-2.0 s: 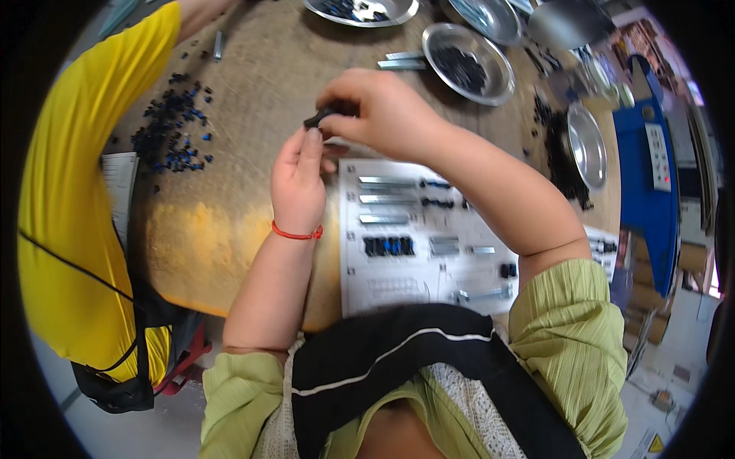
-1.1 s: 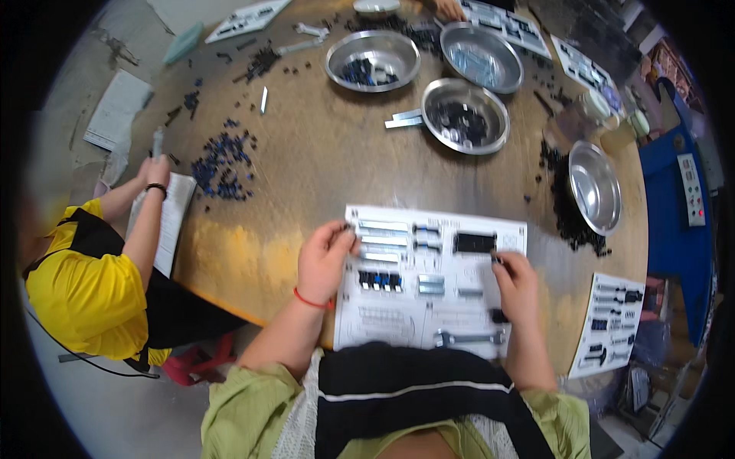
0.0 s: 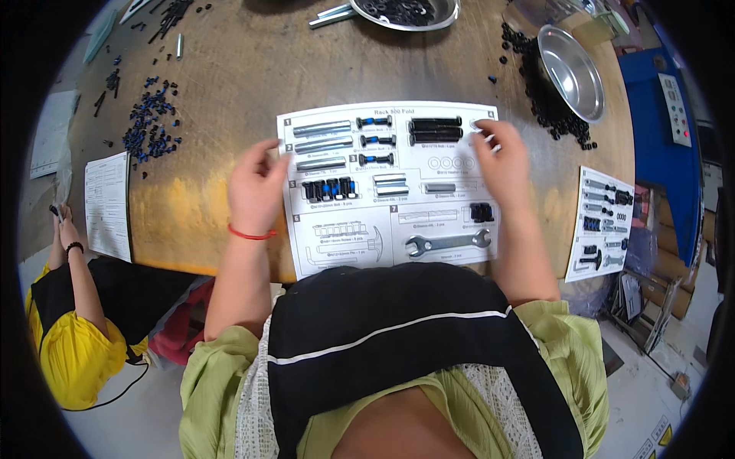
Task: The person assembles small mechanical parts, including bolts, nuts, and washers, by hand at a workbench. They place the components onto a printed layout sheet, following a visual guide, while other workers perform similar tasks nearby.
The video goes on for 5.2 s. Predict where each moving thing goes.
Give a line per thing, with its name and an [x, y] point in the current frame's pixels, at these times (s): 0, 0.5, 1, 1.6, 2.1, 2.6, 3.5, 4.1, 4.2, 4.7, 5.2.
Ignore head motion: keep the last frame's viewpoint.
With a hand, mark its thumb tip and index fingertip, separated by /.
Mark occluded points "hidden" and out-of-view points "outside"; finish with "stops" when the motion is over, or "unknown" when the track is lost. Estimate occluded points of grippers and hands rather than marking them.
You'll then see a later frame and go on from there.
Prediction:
steel bowl of black washers: [404, 7] [404, 7] [404, 7] [404, 7] [404, 7] [404, 7] [355, 52] [334, 55] stops
few short black-and-blue screws: hidden hidden hidden hidden hidden hidden hidden hidden [174, 146] [167, 144] [205, 162]
few short black-and-blue screws: hidden hidden hidden hidden hidden hidden hidden hidden hidden [176, 143] [208, 160]
left hand: [288, 161]/[279, 147] [304, 178]/[286, 153] [302, 158]/[288, 136] [278, 83]/[268, 90] [279, 84]/[271, 92] [282, 83]/[273, 92] [276, 78]/[274, 85] [276, 68]/[278, 77] [274, 70]/[276, 77] [180, 148]/[161, 144] [214, 169]/[205, 166]
right hand: [473, 142]/[475, 130] [491, 173]/[503, 148] [498, 178]/[502, 159] [488, 104]/[492, 90] [484, 89]/[490, 88] [468, 42]/[464, 41] [401, 51]/[400, 59] [436, 28]/[429, 30] [438, 25]/[432, 25] [300, 59]/[294, 51] [219, 137]/[213, 133]

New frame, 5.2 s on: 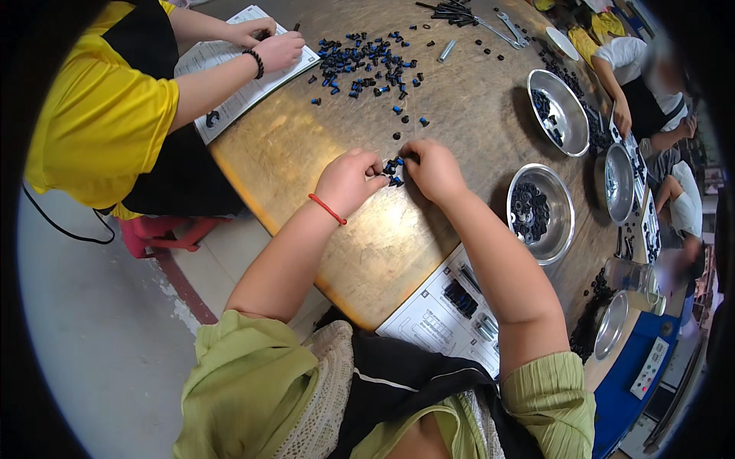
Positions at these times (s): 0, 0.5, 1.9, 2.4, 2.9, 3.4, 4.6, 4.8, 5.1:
few short black-and-blue screws: [388, 171] [412, 168] [508, 356] [489, 356] [434, 319] stops
left hand: [384, 182]/[378, 169] [373, 161]/[370, 157] [430, 230]/[429, 224] [450, 301]/[454, 298] [426, 308]/[430, 305] [418, 319]/[440, 301] [379, 163]/[379, 157] stops
right hand: [409, 162]/[406, 151] [412, 175]/[414, 165] [496, 354]/[504, 348] [479, 358]/[486, 351] [434, 322]/[436, 318] [432, 327]/[446, 306] [411, 184]/[406, 171] [415, 185]/[416, 177] [392, 188]/[395, 183]

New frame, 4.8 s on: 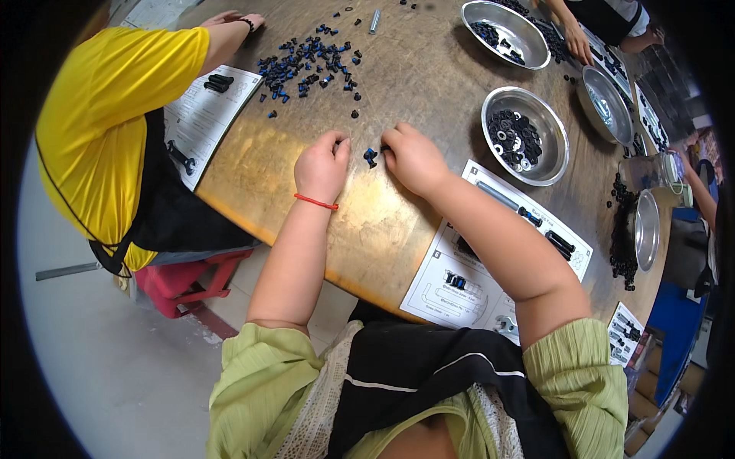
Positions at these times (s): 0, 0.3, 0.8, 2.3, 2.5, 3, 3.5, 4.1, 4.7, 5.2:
few short black-and-blue screws: [371, 156] [365, 153] [374, 169] [473, 287] stops
left hand: [349, 144]/[343, 143] [347, 147]/[344, 146] [353, 159]/[349, 157] [462, 292]/[467, 284] [459, 292]/[465, 285] [470, 265]/[477, 253] [582, 261]/[586, 248] [583, 265]/[588, 257] [591, 263]/[590, 258] [579, 265]/[588, 261]
right hand: [391, 154]/[389, 147] [370, 166]/[372, 160] [378, 177]/[375, 176] [475, 294]/[478, 281] [474, 292]/[475, 281] [586, 277]/[596, 270] [594, 268]/[602, 260] [590, 278]/[595, 270] [603, 268]/[604, 265] [588, 282]/[593, 271]

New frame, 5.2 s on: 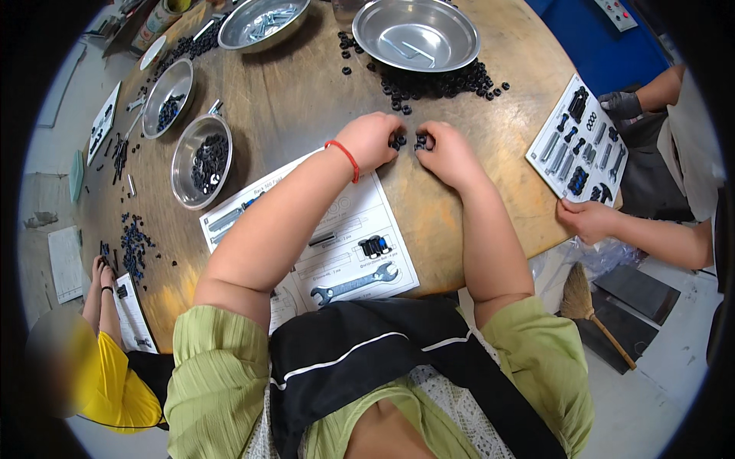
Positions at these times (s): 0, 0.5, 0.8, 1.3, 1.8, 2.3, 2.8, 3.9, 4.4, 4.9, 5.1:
pair of black nuts: [397, 140] [354, 139] [342, 161] stops
pair of black nuts: [423, 142] [390, 151] [354, 164] stops
three black washers: hidden hidden hidden hidden hidden [226, 137] [227, 161] [334, 206] [325, 210] [320, 213] [320, 213]
left hand: [389, 150]/[400, 134] [361, 150]/[350, 131] [345, 177]/[339, 160] [261, 212]/[247, 190] [205, 261]/[202, 260] [205, 263]/[206, 262] [205, 264]/[205, 262] [305, 255]/[293, 230] [336, 252]/[316, 215] [295, 225]/[276, 196] [221, 174]/[213, 169]
right hand: [423, 151]/[422, 133] [393, 163]/[394, 144] [363, 173]/[355, 155] [376, 164]/[375, 144] [237, 147]/[233, 144] [231, 139]/[230, 137] [235, 165]/[228, 159] [346, 208]/[343, 197] [344, 229]/[336, 211] [356, 223]/[349, 201] [361, 214]/[354, 191]

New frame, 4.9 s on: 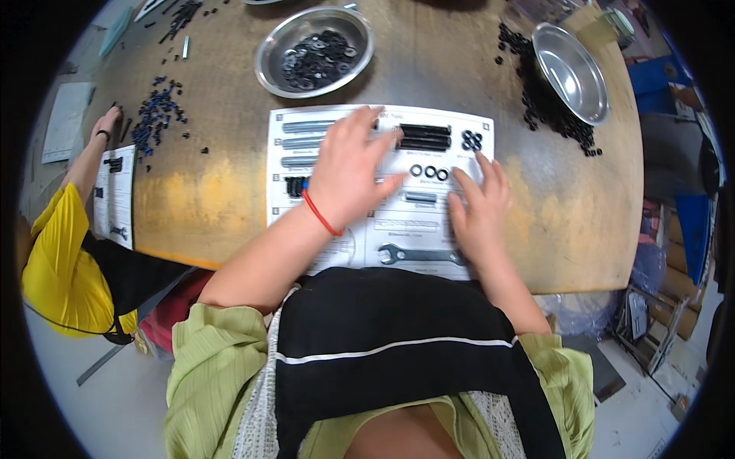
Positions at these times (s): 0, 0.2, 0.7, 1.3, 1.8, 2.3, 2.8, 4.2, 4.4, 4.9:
single black washer: hidden hidden hidden [426, 143] [454, 175] stops
left hand: [397, 169]/[393, 131] [321, 76]/[311, 66] [310, 68]/[308, 63] [416, 137]/[419, 129] [326, 185]/[320, 168] [325, 237]/[317, 208] [327, 238]/[327, 218] [249, 153]/[242, 147] stops
right hand: [450, 196]/[454, 173] [461, 191]/[467, 168] [479, 190]/[485, 170] [441, 160]/[436, 149] [460, 173]/[463, 169] [460, 185]/[464, 171] [462, 183]/[466, 170] outside outside outside

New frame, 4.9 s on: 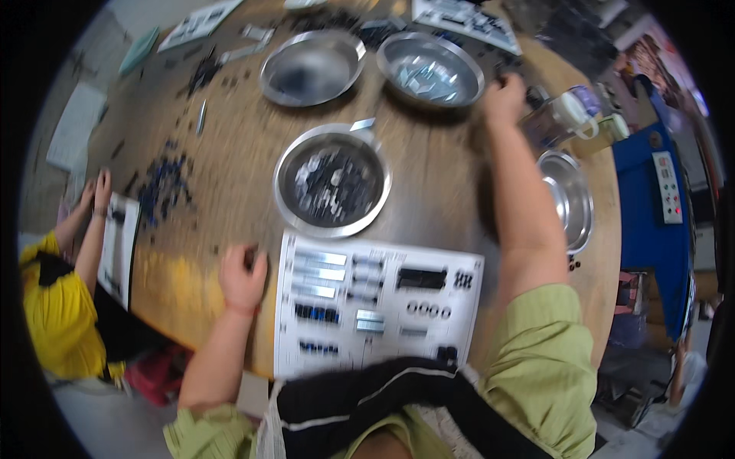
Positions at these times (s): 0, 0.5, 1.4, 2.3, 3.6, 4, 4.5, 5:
black T-handle pin: hidden [355, 331] [311, 356] [329, 360] stops
silver hex key: hidden hidden hidden [553, 197] [296, 366] stops
left hand: [262, 254]/[255, 247] [269, 239]/[261, 233] [265, 235]/[261, 231] [262, 236]/[255, 236] [274, 241]/[272, 242] [268, 241]/[267, 237] [276, 247]/[275, 241] [276, 250]/[277, 245]
right hand: [499, 80]/[502, 77] [350, 339]/[353, 327] [329, 364]/[326, 357] [551, 194]/[559, 192] [405, 351]/[407, 345] [514, 355]/[529, 346] [512, 349]/[526, 345] [510, 343]/[525, 338]

